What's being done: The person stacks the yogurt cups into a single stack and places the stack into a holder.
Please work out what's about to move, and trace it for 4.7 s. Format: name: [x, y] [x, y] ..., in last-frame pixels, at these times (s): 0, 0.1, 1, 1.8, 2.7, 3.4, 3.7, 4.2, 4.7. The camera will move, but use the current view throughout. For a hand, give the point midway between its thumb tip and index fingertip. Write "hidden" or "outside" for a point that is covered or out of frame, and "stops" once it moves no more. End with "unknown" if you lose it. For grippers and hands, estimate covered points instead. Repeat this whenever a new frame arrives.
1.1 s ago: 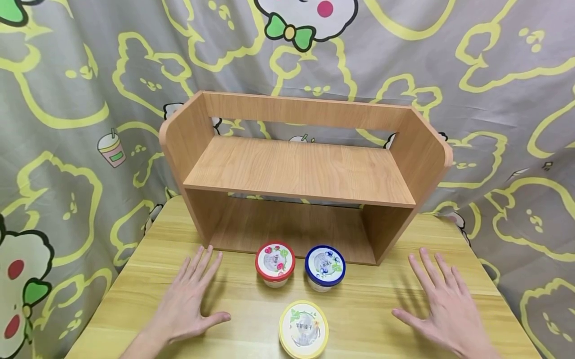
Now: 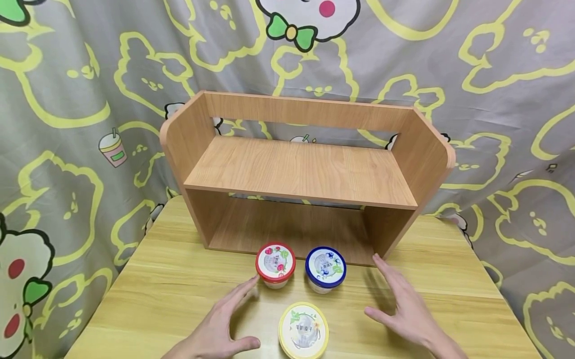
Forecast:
left hand: [260, 312] [265, 314] [289, 327] [295, 331] stops
right hand: [371, 285] [369, 284] [349, 276] [337, 273] [332, 272] [332, 272] [332, 272] [338, 271] [341, 269]

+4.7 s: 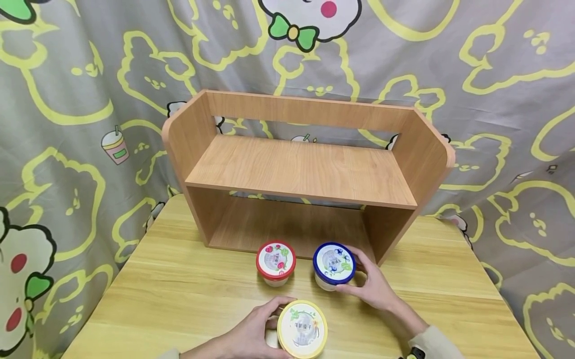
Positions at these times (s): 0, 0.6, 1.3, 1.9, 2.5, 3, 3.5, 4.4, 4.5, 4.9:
yogurt cup with yellow lid: [302, 329] [302, 330] [302, 330] [301, 331] [296, 335] [295, 337] [294, 341] stops
yogurt cup with blue lid: [334, 266] [340, 271] [338, 281] [332, 295] [325, 306] [321, 310] [315, 313] [312, 317] stops
right hand: [341, 268] [348, 274] [347, 285] [341, 300] [333, 309] [330, 311] [324, 313] [321, 319] stops

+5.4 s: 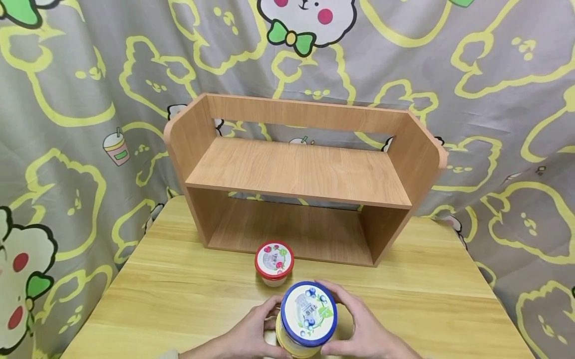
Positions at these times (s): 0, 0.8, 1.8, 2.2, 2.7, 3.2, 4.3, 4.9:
left hand: [293, 330] [293, 330] [293, 330] [293, 330] [293, 326] [266, 307] [250, 266] [259, 263]
right hand: [320, 314] [326, 325] [316, 326] [312, 324] stops

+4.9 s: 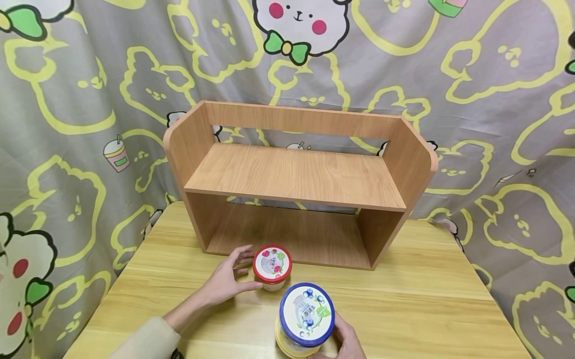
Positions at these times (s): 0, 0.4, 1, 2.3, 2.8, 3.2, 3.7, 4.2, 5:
yogurt cup with red lid: [272, 267] [272, 267] [272, 266] [261, 258] [267, 258] [269, 258] [284, 266] [298, 278] [307, 286]
left hand: [257, 266] [263, 266] [266, 267] [255, 258] [259, 258] [261, 259] [275, 266] [290, 277] [298, 284]

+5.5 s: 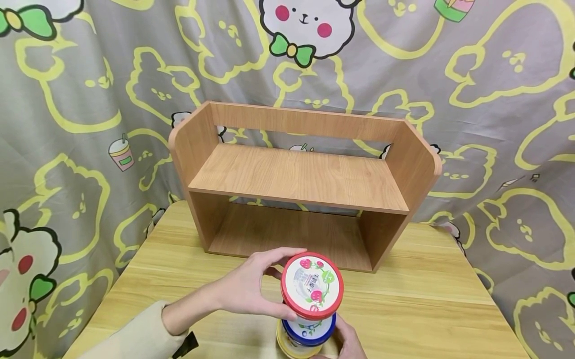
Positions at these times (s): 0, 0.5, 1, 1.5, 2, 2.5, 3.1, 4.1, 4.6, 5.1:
left hand: [305, 284] [302, 285] [288, 295] [283, 313] [287, 328] [292, 331] stops
right hand: [311, 329] [311, 331] [312, 331] [311, 331] [311, 332] [308, 326] [328, 322] [397, 267] [403, 248] [397, 244]

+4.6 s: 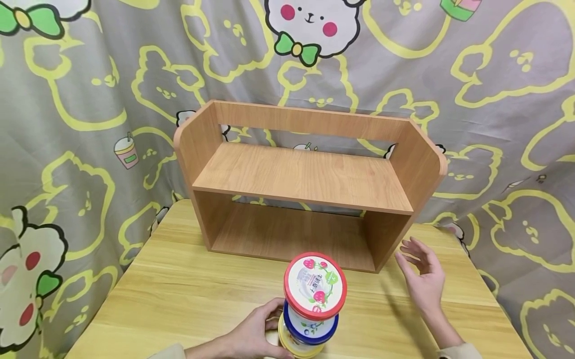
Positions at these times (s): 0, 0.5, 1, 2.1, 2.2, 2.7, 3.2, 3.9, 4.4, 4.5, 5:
yogurt cup with yellow lid: [300, 348] [300, 348] [301, 347] [300, 308] [300, 304] [300, 278] [302, 255] [300, 212] [294, 187] [294, 185] [295, 174]
yogurt cup with blue lid: [311, 331] [311, 331] [311, 331] [305, 286] [305, 283] [306, 255] [308, 228] [303, 175] [298, 148] [299, 147] [299, 135]
yogurt cup with red lid: [315, 289] [315, 289] [315, 289] [305, 246] [305, 242] [307, 212] [311, 181] [300, 118] [296, 92] [298, 92] [297, 84]
left hand: [295, 331] [295, 331] [295, 331] [294, 295] [293, 290] [292, 269] [293, 246] [290, 200] [288, 172] [287, 169] [287, 159]

